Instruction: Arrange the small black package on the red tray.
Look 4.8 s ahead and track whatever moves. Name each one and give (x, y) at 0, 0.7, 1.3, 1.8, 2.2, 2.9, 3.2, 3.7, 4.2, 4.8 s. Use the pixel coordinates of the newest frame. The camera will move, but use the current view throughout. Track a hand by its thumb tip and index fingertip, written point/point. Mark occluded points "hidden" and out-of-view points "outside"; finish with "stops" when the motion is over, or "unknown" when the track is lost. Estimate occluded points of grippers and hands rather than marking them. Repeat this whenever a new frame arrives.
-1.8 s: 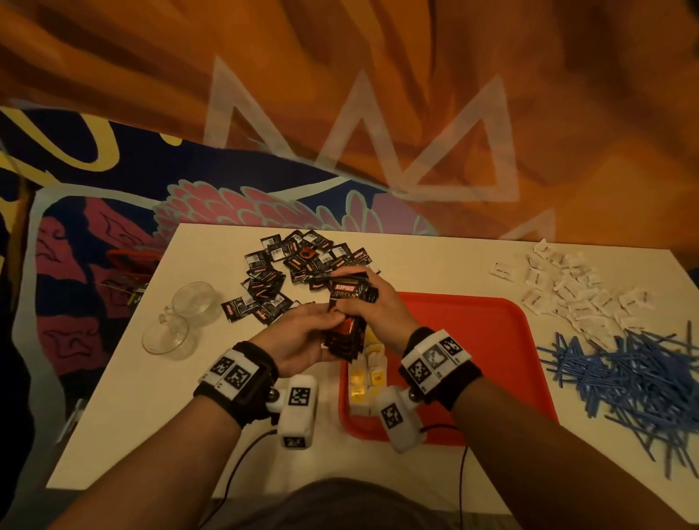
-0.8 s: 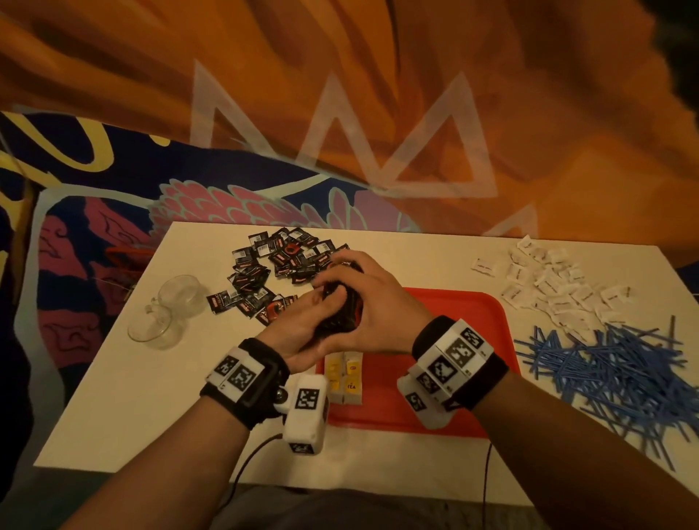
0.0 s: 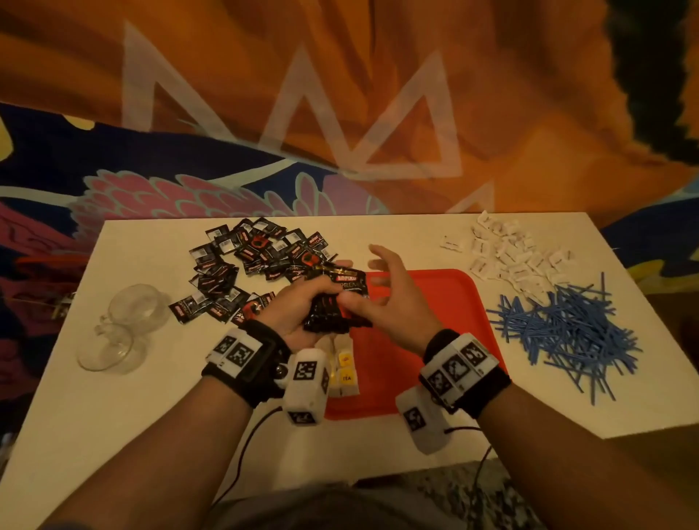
stack of small black packets: (334, 303) (337, 303) (291, 325) (293, 324) (306, 318) (350, 279) (351, 278) (327, 288) (321, 300) (321, 305)
small black coffee packet: hidden (365, 307) (360, 277) (357, 275) (359, 268) stops
small black coffee packet: hidden hidden hidden hidden hidden (371, 293) (372, 293) (390, 278) (379, 273) (378, 273)
left hand: (343, 287)/(355, 271) (353, 279)/(348, 282) (292, 295)/(288, 295) (295, 313)/(300, 300) (316, 309)/(310, 302) (366, 276)/(362, 269) (371, 275)/(365, 267) (339, 274)/(339, 273) (329, 289)/(330, 281) (331, 298)/(332, 290)
right hand: (337, 299)/(362, 251) (371, 308)/(377, 305) (368, 280)/(370, 279) (362, 278)/(366, 280) (369, 277)/(370, 278) (375, 300)/(378, 291) (376, 300)/(375, 293) (395, 284)/(396, 280) (386, 278)/(389, 276) (388, 277)/(393, 277)

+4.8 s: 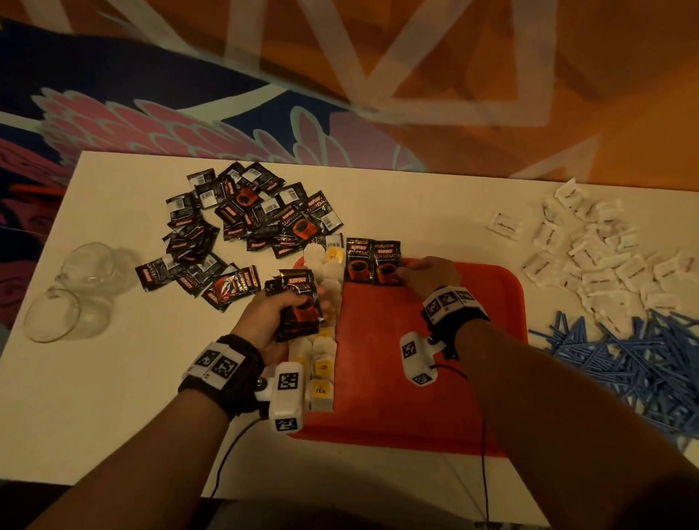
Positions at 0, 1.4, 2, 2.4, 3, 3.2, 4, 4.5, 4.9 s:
stack of small black packets: (296, 304) (311, 271) (272, 298) (276, 299) (302, 291) (314, 280) (320, 271) hidden hidden
small black coffee packet: hidden (337, 299) (355, 274) (356, 272) stops
small black coffee packet: hidden hidden hidden hidden hidden hidden (340, 299) (394, 278) (386, 275)
left hand: (307, 299)/(317, 282) (331, 260)/(328, 245) (286, 280)/(280, 263) (284, 281)/(284, 267) (317, 283)/(313, 277) (335, 278)/(329, 274) (342, 271)/(339, 252) (337, 293)/(357, 270) (343, 299)/(359, 266)
right hand: (400, 268)/(408, 266) (347, 305)/(347, 297) (365, 282)/(375, 278) (366, 280)/(378, 277) (346, 278)/(355, 280) (332, 299)/(335, 296) (348, 305)/(348, 300) (399, 290)/(409, 284) (392, 285)/(404, 277)

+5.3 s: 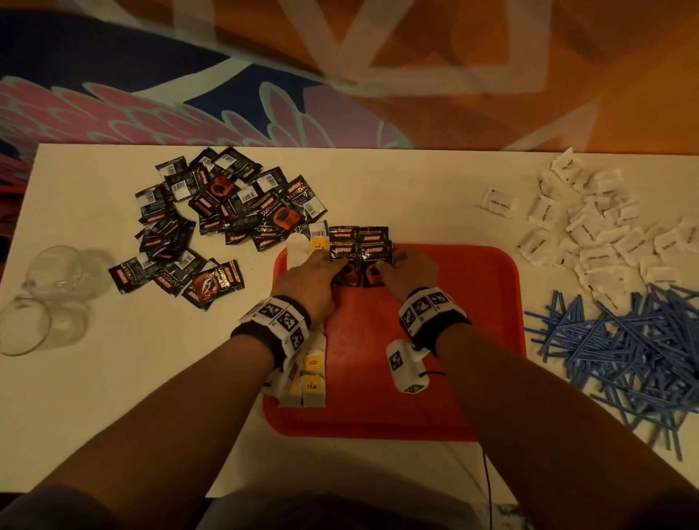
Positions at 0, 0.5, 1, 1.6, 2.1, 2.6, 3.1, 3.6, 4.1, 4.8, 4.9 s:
stack of small black packets: hidden (321, 270) (307, 281) (300, 286) (309, 276) (299, 273) (266, 285) (262, 295) (271, 299) (292, 277) (293, 277)
small black coffee packet: hidden hidden hidden hidden (326, 307) (315, 313) (338, 285) (338, 278) stops
left hand: (329, 291)/(345, 255) (327, 273)/(333, 248) (314, 279)/(319, 263) (306, 282)/(316, 267) (330, 264)/(325, 257) (322, 267)/(323, 264) (273, 264)/(279, 261) (268, 275)/(270, 266) (274, 282)/(283, 280) (316, 271)/(315, 264) (315, 272)/(313, 264)
right hand: (378, 261)/(389, 260) (390, 265)/(401, 263) (383, 271)/(394, 272) (385, 268)/(395, 273) (332, 294)/(338, 284) (332, 302)/(332, 291) (353, 284)/(360, 276) (356, 277)/(362, 279) (359, 278)/(366, 275) (327, 303)/(328, 289) (326, 302)/(326, 291)

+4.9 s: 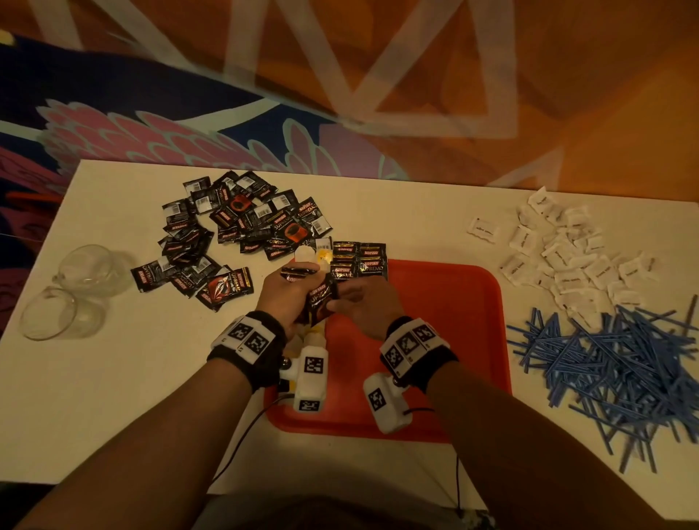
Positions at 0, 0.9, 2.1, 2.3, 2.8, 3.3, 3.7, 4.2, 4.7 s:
stack of small black packets: (303, 278) hidden (322, 270) hidden hidden hidden hidden hidden hidden
small black coffee packet: (320, 301) (376, 286) stops
small black coffee packet: hidden hidden (332, 293) (330, 294) (334, 305) (346, 297) (343, 290) stops
left hand: (321, 275)/(320, 267) (328, 304)/(346, 281) (338, 265)/(332, 263) (328, 270)/(330, 260) (336, 287)/(332, 282) (305, 282)/(302, 276) (287, 292)/(288, 285) (260, 294)/(262, 281) (224, 295)/(208, 267)
right hand: (330, 303)/(330, 294) (382, 294)/(392, 292) (334, 296)/(340, 294) (340, 298)/(341, 290) (341, 315)/(344, 310) (358, 308)/(363, 301) (350, 301)/(358, 302) (356, 302)/(363, 302) (354, 321)/(359, 320)

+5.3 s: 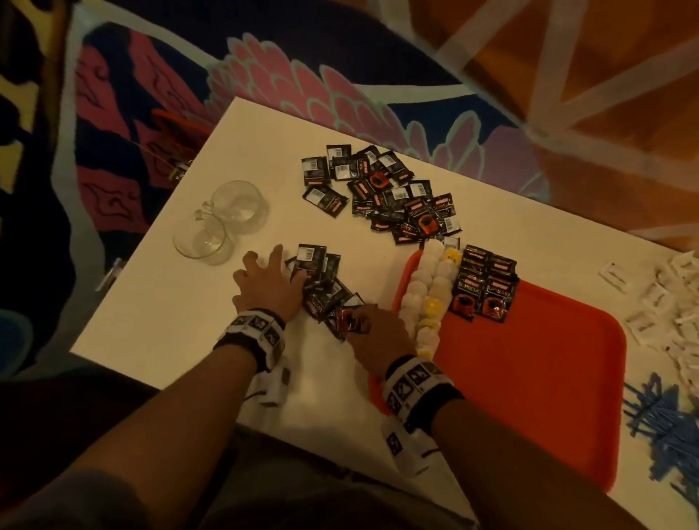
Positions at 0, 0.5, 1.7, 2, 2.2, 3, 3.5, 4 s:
loose bunch of small black packets: (324, 290) (324, 297) (328, 310) (332, 286) (337, 282) (368, 287) (450, 315) (503, 362)
small handful of black packets: hidden hidden hidden hidden hidden hidden (516, 293) (551, 307)
left hand: (303, 271)/(278, 249) (319, 307)/(321, 297) (332, 325)/(320, 318) (342, 308)/(335, 285) (338, 295)/(319, 289) (378, 262)/(399, 272) (451, 293)/(461, 293) (486, 305)/(500, 306)
right hand: (348, 332)/(351, 316) (330, 337)/(323, 336) (320, 298)/(318, 306) (319, 287)/(319, 280) (321, 279)/(334, 270) (360, 270)/(402, 250) (480, 286)/(496, 286) (501, 301)/(521, 308)

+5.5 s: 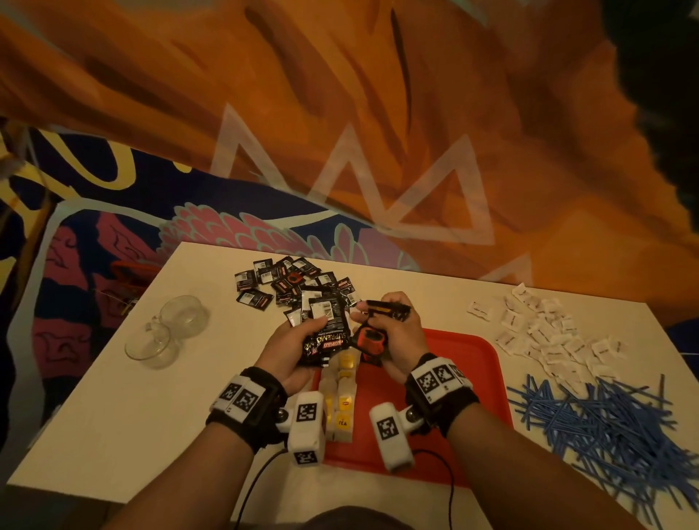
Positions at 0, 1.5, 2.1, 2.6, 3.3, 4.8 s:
loose bunch of small black packets: (324, 330) (324, 326) (330, 332) (342, 335) (327, 341) (319, 344)
small handful of black packets: (379, 322) (376, 310) (373, 313) (378, 317) (349, 328) (367, 312)
left hand: (328, 321)/(335, 316) (336, 319)/(338, 301) (337, 320)/(344, 315) (343, 320)/(352, 316) (326, 316)/(342, 316) (326, 324)/(339, 329)
right hand: (366, 322)/(375, 304) (352, 307)/(357, 295) (353, 314)/(358, 304) (348, 322)/(354, 311) (361, 344)/(344, 329) (362, 308)/(366, 298)

